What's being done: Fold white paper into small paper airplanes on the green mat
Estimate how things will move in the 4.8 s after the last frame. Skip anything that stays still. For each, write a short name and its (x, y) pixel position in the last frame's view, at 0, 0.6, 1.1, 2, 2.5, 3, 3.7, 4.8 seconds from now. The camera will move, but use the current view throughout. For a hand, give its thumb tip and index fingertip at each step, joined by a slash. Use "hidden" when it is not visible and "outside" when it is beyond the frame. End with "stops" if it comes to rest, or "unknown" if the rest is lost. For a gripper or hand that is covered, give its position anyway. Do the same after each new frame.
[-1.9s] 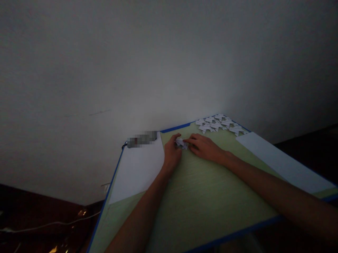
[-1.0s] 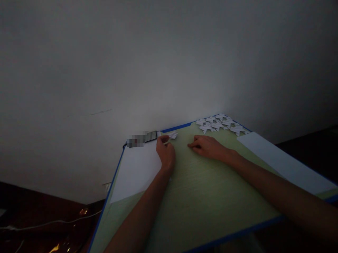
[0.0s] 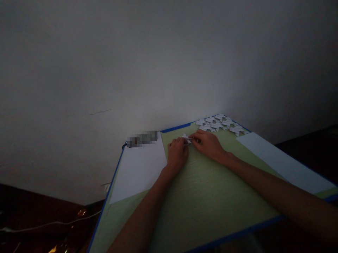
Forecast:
small folded white paper figure: (186, 138) (189, 142) (189, 139) (187, 143) (186, 145) (184, 146) (185, 146) (166, 134)
left hand: (185, 146)/(188, 144) (185, 147)/(188, 142) (186, 149)/(188, 136) (181, 142)/(178, 136) (176, 143)/(177, 138) (174, 143)/(173, 136) stops
right hand: (193, 139)/(189, 138) (192, 144)/(186, 137) (192, 138)/(189, 133) (195, 142)/(186, 135) (195, 142)/(188, 142) (192, 146)/(184, 144) (194, 149)/(189, 149) unknown

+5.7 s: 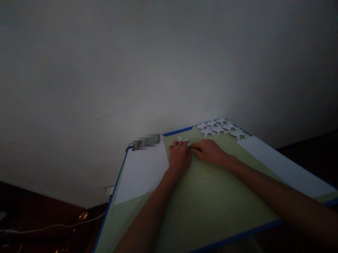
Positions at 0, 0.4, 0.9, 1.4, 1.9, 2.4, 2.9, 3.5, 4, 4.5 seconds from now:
small folded white paper figure: (183, 141) (185, 143) (188, 142) (188, 146) (188, 147) (180, 134) (180, 134) (180, 144) (199, 166) (201, 165)
left hand: (187, 150)/(189, 143) (183, 147)/(184, 146) (186, 144)/(185, 141) (182, 144)/(183, 142) (175, 144)/(177, 142) (171, 143)/(173, 141) (171, 144)/(172, 141) (176, 145)/(179, 142) (162, 151)/(165, 147) (148, 150)/(150, 147)
right hand: (194, 149)/(191, 150) (196, 144)/(190, 142) (191, 147)/(188, 137) (193, 148)/(189, 144) (193, 153)/(191, 152) (193, 156)/(195, 158) (186, 147)/(186, 146) (182, 147)/(182, 146) (212, 174)/(202, 164) (213, 178)/(205, 170)

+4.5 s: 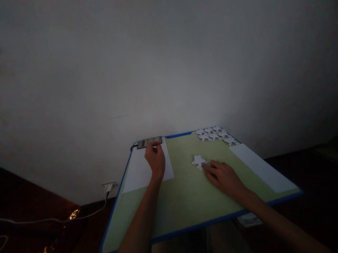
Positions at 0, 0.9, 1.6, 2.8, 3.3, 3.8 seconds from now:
small folded white paper figure: (199, 162) (176, 147) (197, 171) (199, 157) (186, 150) (186, 149)
right hand: (208, 172)/(202, 166) (184, 158)/(182, 155) (202, 177)/(195, 169) (212, 188)/(206, 178) (199, 175)/(198, 168) (181, 159)/(184, 151)

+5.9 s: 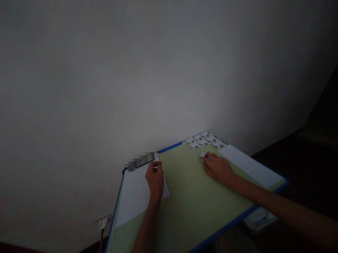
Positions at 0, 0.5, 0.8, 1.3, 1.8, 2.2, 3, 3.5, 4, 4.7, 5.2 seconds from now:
small folded white paper figure: (203, 155) (208, 151) (213, 149) (213, 148) (213, 148) (211, 148) stops
left hand: (160, 165)/(161, 164) (164, 165)/(164, 163) (164, 165)/(165, 163) (164, 165)/(165, 164) (164, 165)/(165, 163) (167, 167)/(168, 165) (155, 164)/(158, 162) (156, 169)/(159, 167) (154, 167)/(157, 165) (155, 169)/(157, 165) (155, 164)/(157, 161)
right hand: (205, 162)/(204, 159) (197, 163)/(204, 154) (202, 158)/(209, 153) (202, 159)/(209, 152) (203, 159)/(208, 151) (200, 162)/(200, 154) (162, 197)/(157, 184) (162, 193)/(158, 185) (161, 191)/(158, 182) (160, 187)/(157, 170) (161, 185)/(155, 182)

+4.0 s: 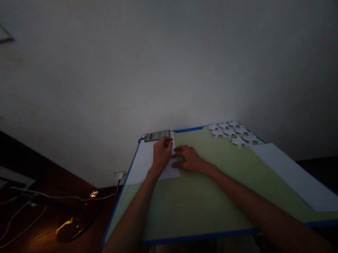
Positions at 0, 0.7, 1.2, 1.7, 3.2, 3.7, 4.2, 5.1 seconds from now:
white paper sheet: (148, 159) (148, 159) (147, 159) hidden (137, 145) (145, 132) stops
left hand: (170, 143)/(173, 141) (170, 145)/(173, 142) (172, 138)/(176, 136) (192, 158)/(196, 161) (161, 152)/(163, 145) (164, 154)/(164, 148) (169, 154)/(165, 148) (168, 154)/(165, 147)
right hand: (172, 167)/(170, 158) (172, 164)/(172, 147) (173, 162)/(168, 157) unknown

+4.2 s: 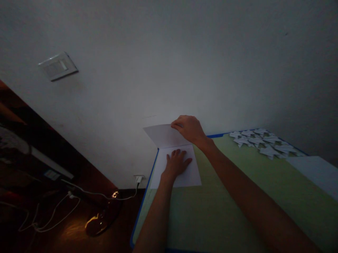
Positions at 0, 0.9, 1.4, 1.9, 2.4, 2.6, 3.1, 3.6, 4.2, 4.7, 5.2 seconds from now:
white paper sheet: (167, 136) (165, 136) (165, 134) (167, 131) (178, 123) (196, 118) (201, 123) (200, 132) (200, 145) (206, 154) (209, 157)
left hand: (190, 159)/(186, 153) (190, 159)/(185, 152) (190, 159)/(185, 153) (190, 159)/(185, 153) (186, 156)/(186, 151) (183, 147)/(181, 146) (176, 138)/(175, 138) (177, 139)/(176, 139) (181, 143)/(181, 140) (184, 145)/(185, 145) (186, 146)/(186, 145)
right hand: (172, 125)/(171, 126) (170, 124)/(169, 126) (171, 120)/(169, 122) (174, 116)/(172, 117) (193, 101)/(191, 103) (209, 93)/(207, 96) (221, 96)/(219, 98) (226, 105)/(222, 103) (231, 120)/(224, 119) (224, 128)/(217, 117) (230, 133)/(227, 132)

